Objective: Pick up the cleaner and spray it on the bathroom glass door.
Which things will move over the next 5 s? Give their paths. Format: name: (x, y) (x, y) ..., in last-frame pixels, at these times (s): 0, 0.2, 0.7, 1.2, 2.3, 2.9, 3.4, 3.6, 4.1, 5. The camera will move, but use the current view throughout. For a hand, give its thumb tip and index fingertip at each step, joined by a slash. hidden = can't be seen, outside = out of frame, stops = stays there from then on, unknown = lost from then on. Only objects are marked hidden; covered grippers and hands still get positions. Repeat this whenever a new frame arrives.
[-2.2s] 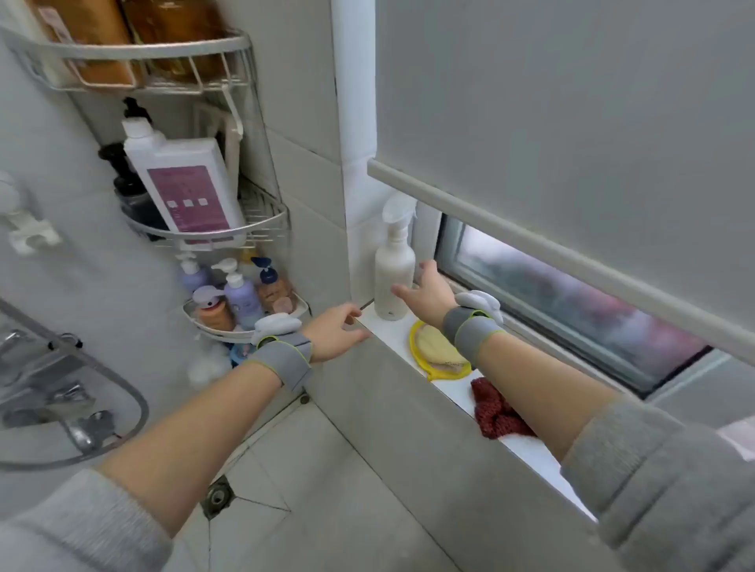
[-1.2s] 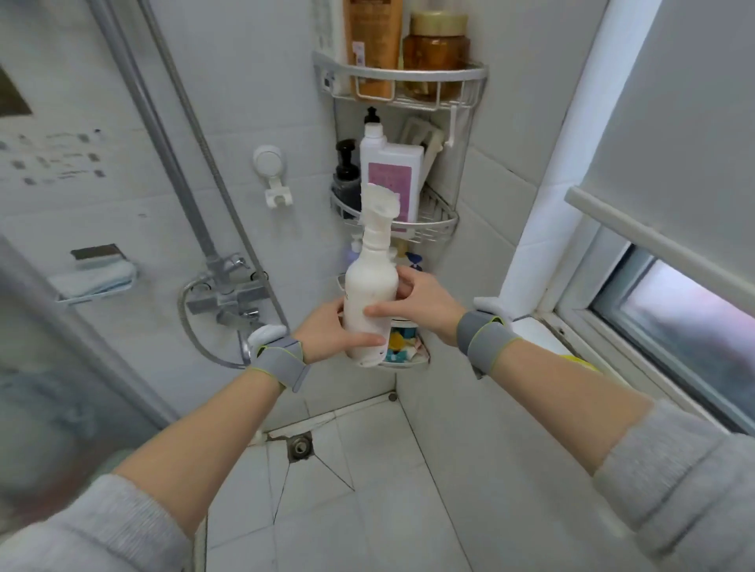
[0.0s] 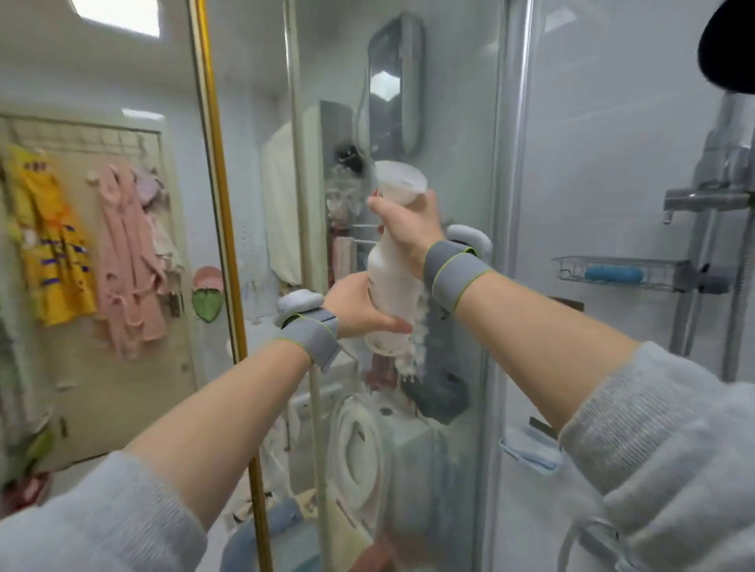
white spray bottle: (394, 269) (367, 208) (295, 60) (280, 18) (348, 38) (423, 97) (475, 93) (503, 112) (540, 116) (567, 220)
left hand: (417, 329)/(397, 297) (386, 263)/(367, 224) (309, 129)/(280, 74) (299, 85)/(268, 32) (361, 90)/(336, 49) (387, 117)/(365, 96) (370, 135)/(356, 136) (380, 150)/(365, 152) (399, 151)/(386, 163) (424, 210)/(416, 220)
right hand: (371, 209)/(370, 209) (345, 126)/(343, 122) outside outside outside outside outside outside/(493, 10) outside/(540, 10) (552, 122)/(544, 136)

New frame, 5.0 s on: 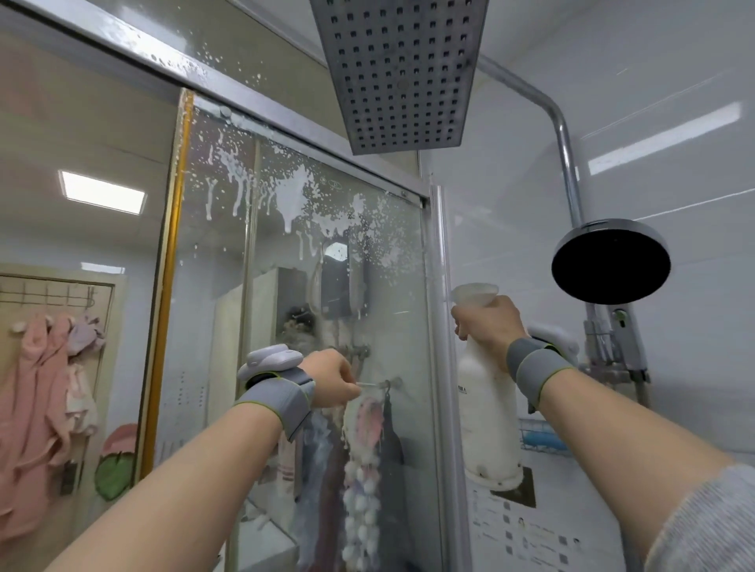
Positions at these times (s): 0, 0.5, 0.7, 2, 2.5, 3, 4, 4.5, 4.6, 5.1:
white spray bottle: (486, 395) (455, 456) (425, 459) outside outside outside outside outside outside outside
gold-edged sliding glass door: (301, 495) (301, 495) (301, 495) (301, 495) (301, 495) (229, 545) (243, 532) (211, 530) (180, 557) (180, 557)
left hand: (358, 385)/(352, 393) (335, 449)/(329, 456) (315, 457)/(309, 463) outside (150, 550)/(129, 559) (153, 547)/(137, 566) outside outside outside outside
right hand: (460, 313)/(455, 323) (427, 366)/(428, 376) (394, 376)/(394, 389) (258, 563)/outside outside outside outside outside outside outside

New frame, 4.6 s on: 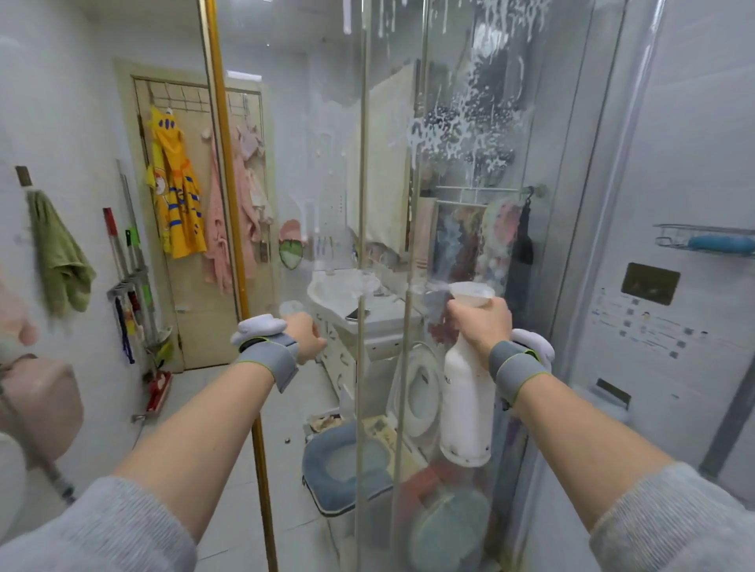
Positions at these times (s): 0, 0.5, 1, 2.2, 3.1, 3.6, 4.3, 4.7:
white spray bottle: (468, 377) (542, 398) (509, 488) (483, 566) (579, 446) (575, 381) (553, 382) (536, 378)
gold-edged sliding glass door: (377, 277) (377, 277) (377, 277) (377, 277) (377, 277) (379, 286) (372, 293) (338, 293)
clear sliding glass panel with beige edge strip: (454, 281) (454, 281) (454, 281) (454, 281) (454, 281) (454, 281) (475, 281) (462, 288)
left hand: (323, 337)/(309, 354) (390, 341)/(377, 357) (360, 405)/(349, 422) (336, 461)/(328, 479) (478, 362)/(473, 359) (498, 324)/(503, 312) (500, 312)/(495, 304) (471, 320)/(466, 311)
right hand: (448, 298)/(454, 308) (523, 320)/(521, 332) (471, 408)/(477, 420) (443, 475)/(455, 491) (557, 382)/(561, 390) (563, 326)/(567, 334) (534, 332)/(536, 339) (514, 329)/(521, 335)

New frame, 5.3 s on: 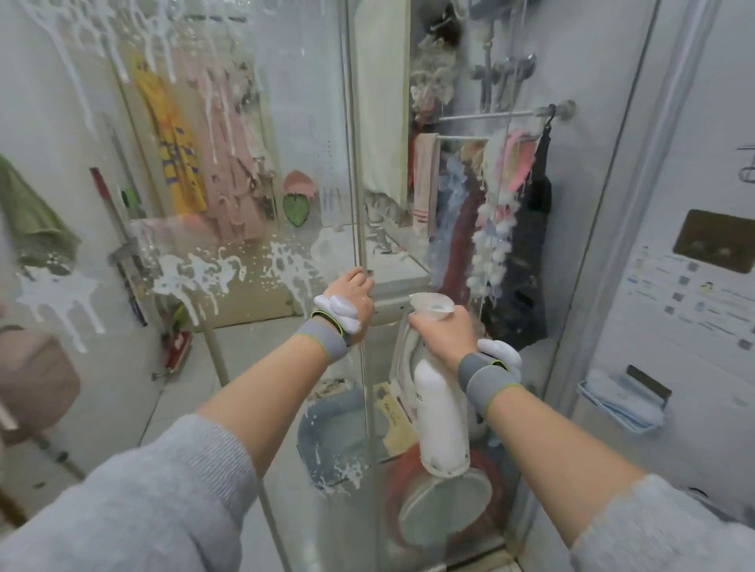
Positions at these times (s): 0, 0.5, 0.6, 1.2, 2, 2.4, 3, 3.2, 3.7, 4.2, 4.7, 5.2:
white spray bottle: (439, 389) (369, 397) (353, 401) (278, 416) (220, 413) (202, 396) outside outside outside outside outside outside
gold-edged sliding glass door: (159, 277) (51, 295) (24, 299) outside outside outside hidden hidden hidden hidden hidden hidden
clear sliding glass panel with beige edge strip: (348, 265) (320, 270) (310, 272) (255, 280) (215, 285) (177, 172) stops
left hand: (361, 306)/(361, 299) (275, 322)/(277, 319) (255, 325)/(256, 324) (152, 347)/(159, 346) (70, 364)/(82, 350) (75, 363)/(68, 362) (6, 137)/outside outside outside outside outside outside
right hand: (413, 317)/(419, 328) (334, 324)/(343, 336) (319, 329)/(327, 340) (238, 347)/(248, 357) (181, 343)/(192, 351) (155, 325)/(165, 337) outside outside unknown

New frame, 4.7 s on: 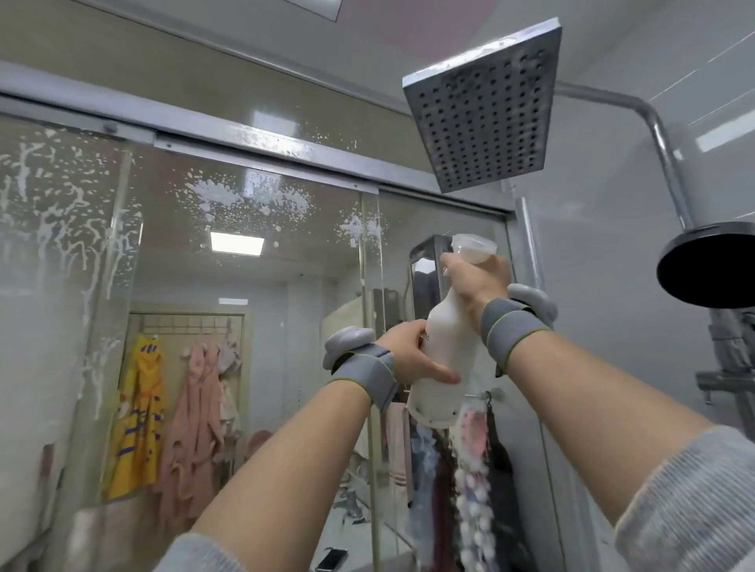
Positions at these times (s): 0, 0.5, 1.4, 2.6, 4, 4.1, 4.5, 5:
white spray bottle: (449, 335) (544, 340) (551, 488) outside outside outside outside outside
left hand: (460, 376)/(445, 339) (562, 381)/(538, 342) (578, 540)/(536, 484) outside outside outside outside outside
right hand: (448, 257)/(452, 266) (533, 268)/(533, 279) (518, 402)/(527, 419) (228, 481)/(225, 491) outside outside outside outside

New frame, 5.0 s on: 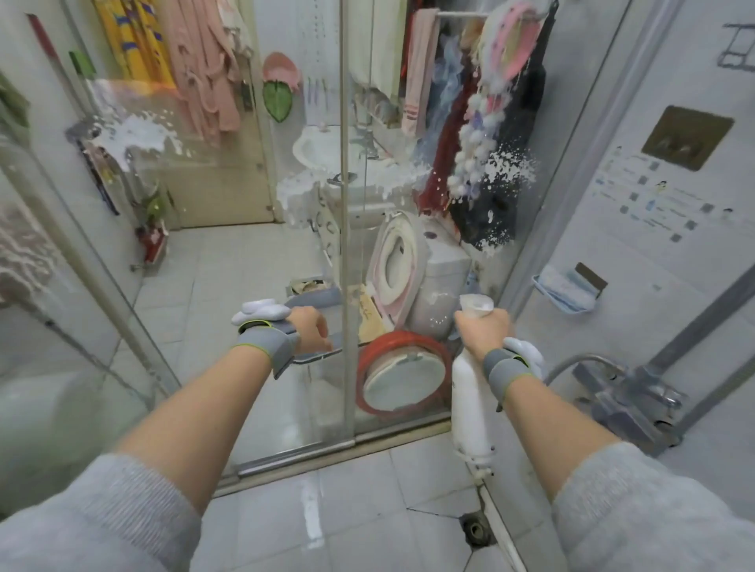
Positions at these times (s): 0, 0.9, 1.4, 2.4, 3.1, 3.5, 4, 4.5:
white spray bottle: (471, 387) (223, 463) (284, 475) (453, 455) (179, 492) (190, 490) (388, 402) (509, 541)
left hand: (332, 346)/(321, 342) (84, 476)/(73, 474) (138, 453)/(129, 451) (332, 407)/(325, 401) (72, 552)/(59, 557) (62, 532)/(50, 535) (312, 385)/(303, 388) (481, 499)/(503, 473)
right hand: (455, 313)/(467, 326) (175, 406)/(189, 415) (254, 411)/(269, 418) (446, 395)/(449, 405) (127, 460)/(137, 470) (141, 448)/(149, 452) (371, 354)/(385, 344) (523, 486)/(525, 494)

